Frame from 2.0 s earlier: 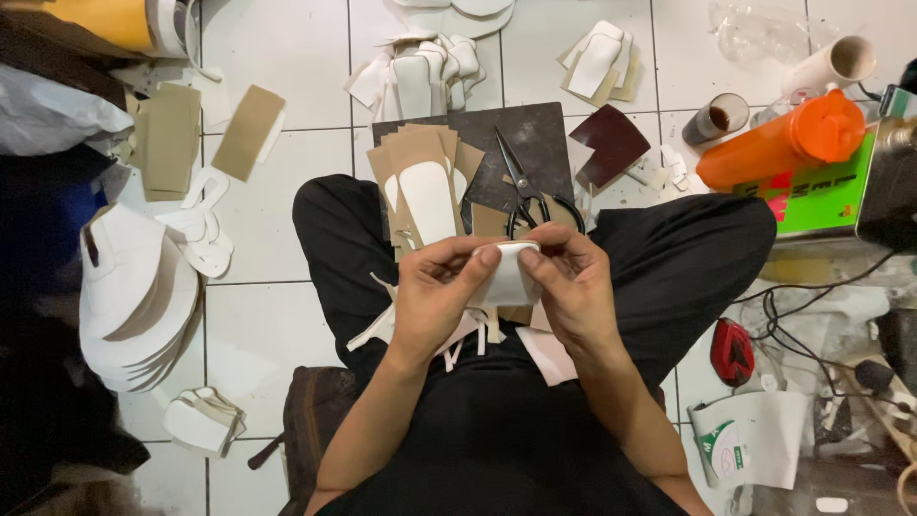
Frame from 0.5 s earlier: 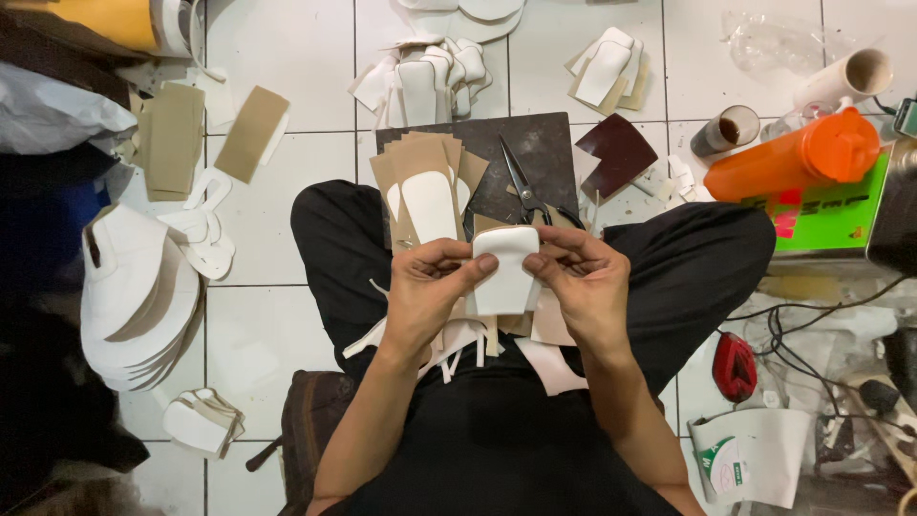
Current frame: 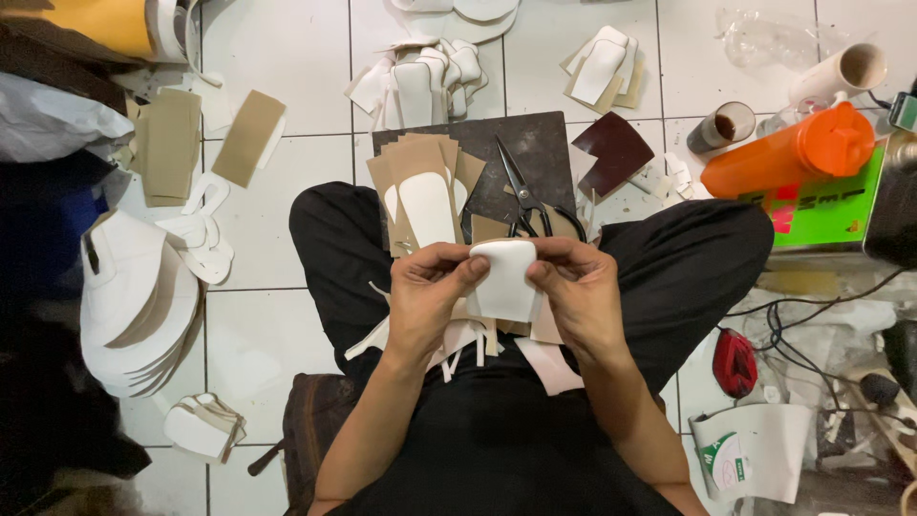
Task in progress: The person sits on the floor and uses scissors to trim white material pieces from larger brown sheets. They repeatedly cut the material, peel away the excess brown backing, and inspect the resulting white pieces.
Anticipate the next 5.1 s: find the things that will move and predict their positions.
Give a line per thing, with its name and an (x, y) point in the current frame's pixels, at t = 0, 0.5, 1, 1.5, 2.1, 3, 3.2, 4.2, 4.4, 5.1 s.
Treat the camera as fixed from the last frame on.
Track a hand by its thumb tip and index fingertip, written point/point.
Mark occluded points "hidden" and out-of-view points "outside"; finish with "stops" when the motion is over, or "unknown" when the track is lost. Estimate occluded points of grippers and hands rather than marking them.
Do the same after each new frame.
trimmed white shoe tongue piece: (503, 280) (511, 287) (513, 306) (509, 284) (513, 271) (581, 92) (587, 83) stops
white shoe tongue piece with brown backing: (426, 206) (426, 206) (426, 206) (426, 206) (426, 206) (426, 206) (425, 206) (464, 248) (463, 271) (434, 273)
large black scissors: (523, 198) (523, 198) (523, 198) (523, 198) (523, 198) (523, 198) (523, 198) (604, 217) (582, 235) (540, 326)
left hand: (491, 259)/(482, 251) (490, 278)/(482, 264) (515, 280)/(511, 275) (510, 284)/(496, 267) (514, 279)/(505, 257) (427, 193)/(413, 192) (440, 203)/(395, 184) (472, 244)/(466, 230) (497, 285)/(484, 256) (459, 278)/(441, 238)
right hand: (515, 258)/(524, 240) (538, 258)/(539, 253) (534, 266)/(532, 269) (527, 276)/(534, 243) (525, 261)/(541, 231) (596, 108)/(600, 109) (588, 120)/(607, 110) (530, 264)/(550, 253) (517, 287)/(546, 271) (559, 364)/(505, 322)

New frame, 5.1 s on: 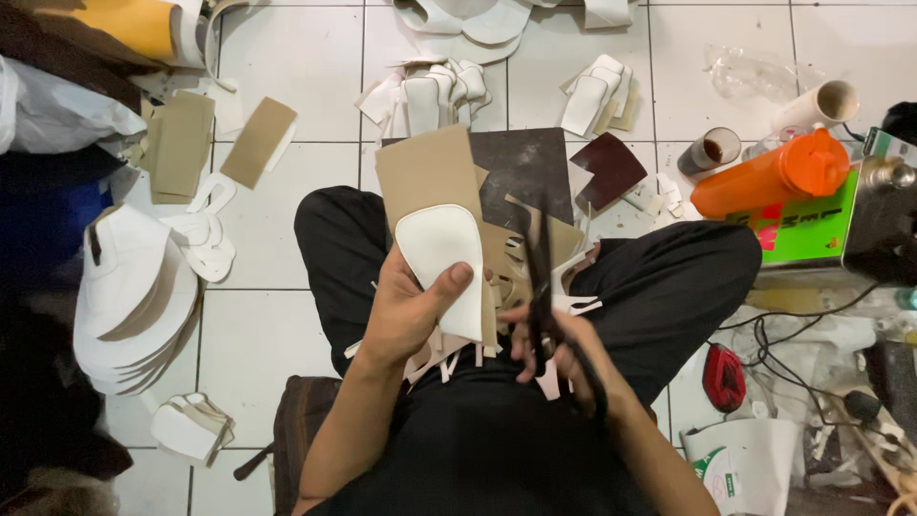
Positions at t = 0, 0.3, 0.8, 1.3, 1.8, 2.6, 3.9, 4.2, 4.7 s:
white shoe tongue piece with brown backing: (443, 259) (470, 266) (473, 263) (486, 269) (473, 268) (471, 296) (449, 320) (454, 260) (438, 249)
large black scissors: (542, 315) (533, 330) (534, 318) (550, 315) (530, 326) (539, 340) (526, 344) (552, 334) (525, 327)
left hand: (467, 263)/(450, 228) (486, 266)/(460, 230) (492, 265)/(462, 212) (514, 278)/(474, 232) (477, 248)/(475, 239) (496, 282)/(491, 286) (495, 322)/(436, 305) (339, 228)/(378, 238) (491, 268)/(473, 243)
right hand: (560, 349)/(507, 315) (549, 393)/(506, 346) (584, 373)/(519, 359) (592, 377)/(494, 348) (575, 399)/(532, 381) (590, 413)/(547, 386) (596, 409)/(540, 411) (596, 406)/(543, 389) (505, 355)/(515, 376)

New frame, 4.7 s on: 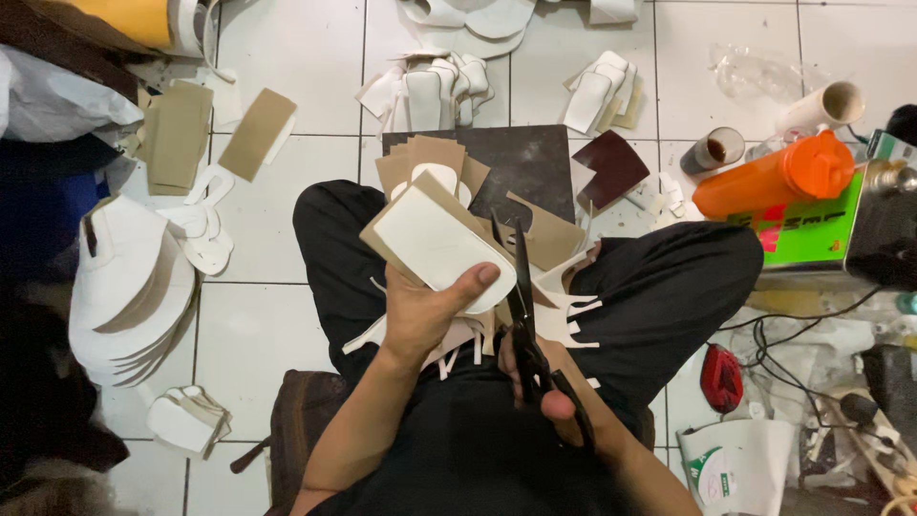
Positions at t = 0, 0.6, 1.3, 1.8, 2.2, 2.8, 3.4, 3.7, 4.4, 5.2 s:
white shoe tongue piece with brown backing: (438, 248) (435, 251) (429, 237) (429, 217) (494, 275) (513, 247) (509, 263) (501, 269) (490, 271) (489, 260)
large black scissors: (524, 327) (524, 344) (527, 335) (532, 204) stops
left hand: (491, 268)/(473, 243) (479, 277)/(474, 238) (466, 256)/(463, 206) (465, 243)/(471, 224) (484, 289)/(484, 260) (505, 252)/(517, 235) (495, 262)/(522, 246) (502, 266)/(513, 265) (482, 260)/(494, 261) (488, 243)/(501, 237)
right hand: (503, 355)/(513, 375) (571, 425)/(545, 410) (559, 407)/(538, 395) (536, 242)/(555, 221) (540, 251)/(532, 251) (557, 248)/(542, 249) (526, 243)/(551, 246) (529, 232)/(547, 255) (523, 226)/(530, 256) (539, 246)/(544, 239)

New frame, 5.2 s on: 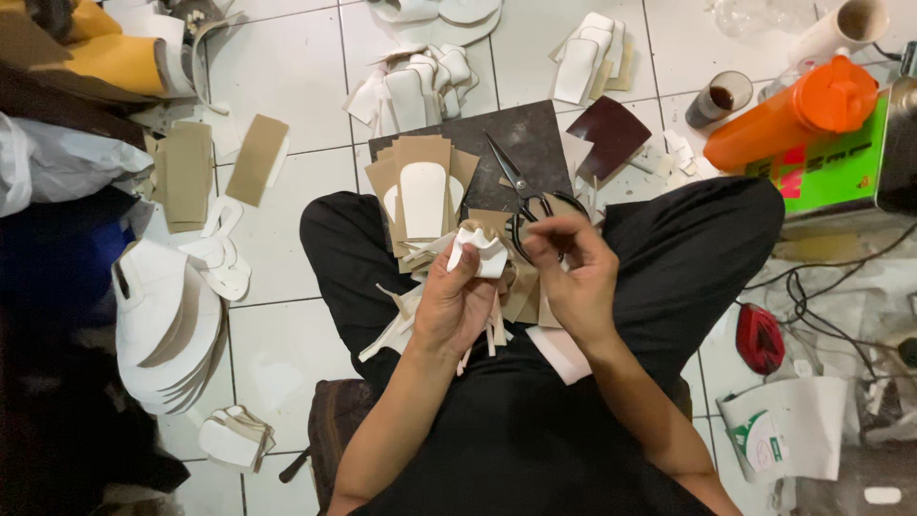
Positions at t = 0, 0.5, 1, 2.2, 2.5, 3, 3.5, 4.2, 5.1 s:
left hand: (474, 239)/(489, 230) (486, 262)/(502, 248) (517, 259)/(498, 241) (488, 252)/(481, 238) (488, 255)/(475, 238) (507, 267)/(493, 246) (489, 267)/(488, 239) (500, 271)/(492, 261) (480, 261)/(495, 243)
right hand: (526, 234)/(532, 226) (529, 237)/(523, 241) (514, 249)/(517, 233) (502, 240)/(508, 234) (508, 244)/(507, 234) (515, 245)/(510, 255) (505, 263)/(500, 250) (510, 253)/(513, 228) (515, 243)/(511, 238)

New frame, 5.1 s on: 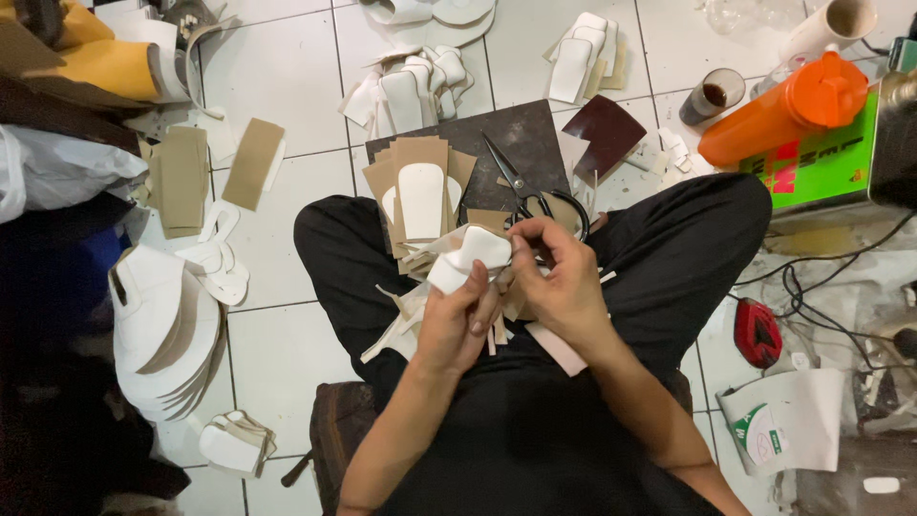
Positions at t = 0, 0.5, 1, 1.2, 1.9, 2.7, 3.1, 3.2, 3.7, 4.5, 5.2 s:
white shoe tongue piece with brown backing: (471, 258) (471, 251) (459, 253) (458, 256) (463, 257) (493, 256) (502, 271) (504, 279) (492, 276) (489, 275) (498, 265)
left hand: (480, 261)/(494, 243) (475, 251)/(494, 246) (455, 247)/(482, 238) (457, 250)/(474, 229) (469, 258)/(474, 276) (447, 263)/(451, 264) (496, 274)/(471, 239) (490, 263)/(488, 250) (461, 269)/(467, 262) (488, 275)/(475, 254) (433, 247)/(438, 235)
right hand: (515, 242)/(511, 237) (511, 243)/(517, 235) (501, 244)/(499, 234) (490, 258)/(507, 241) (502, 249)/(510, 244) (548, 234)/(545, 234) (508, 269)/(518, 247) (523, 265)/(518, 249) (516, 268)/(517, 270) (505, 271)/(515, 256) (494, 284)/(541, 236)

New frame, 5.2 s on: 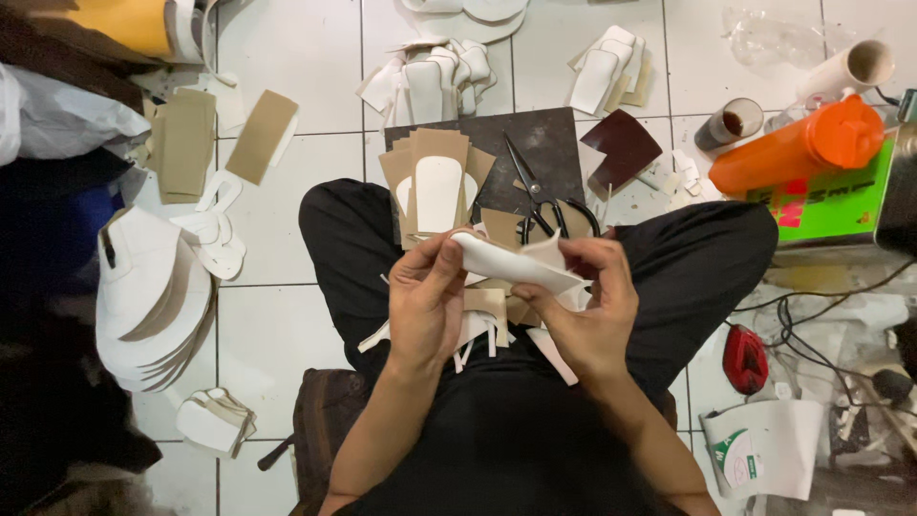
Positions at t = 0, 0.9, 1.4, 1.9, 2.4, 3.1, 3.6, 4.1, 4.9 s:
white shoe tongue piece with brown backing: (519, 267) (531, 257) (539, 292) (554, 305) (565, 317) (532, 315) (513, 285) (522, 295) (527, 276)
left hand: (455, 242)/(461, 230) (471, 249)/(486, 229) (519, 280)/(511, 248) (531, 292)/(532, 262) (517, 307)/(524, 295) (520, 304)/(508, 299) (514, 286)/(507, 268) (516, 271)/(511, 267) (512, 263)/(512, 265)
right hand: (514, 285)/(566, 242) (515, 270)/(569, 232) (526, 325)/(522, 311) (563, 349)/(538, 319) (557, 364)/(547, 350) (503, 335)/(527, 267) (524, 281)/(532, 270) (551, 259)/(553, 260) (568, 245)/(560, 242)

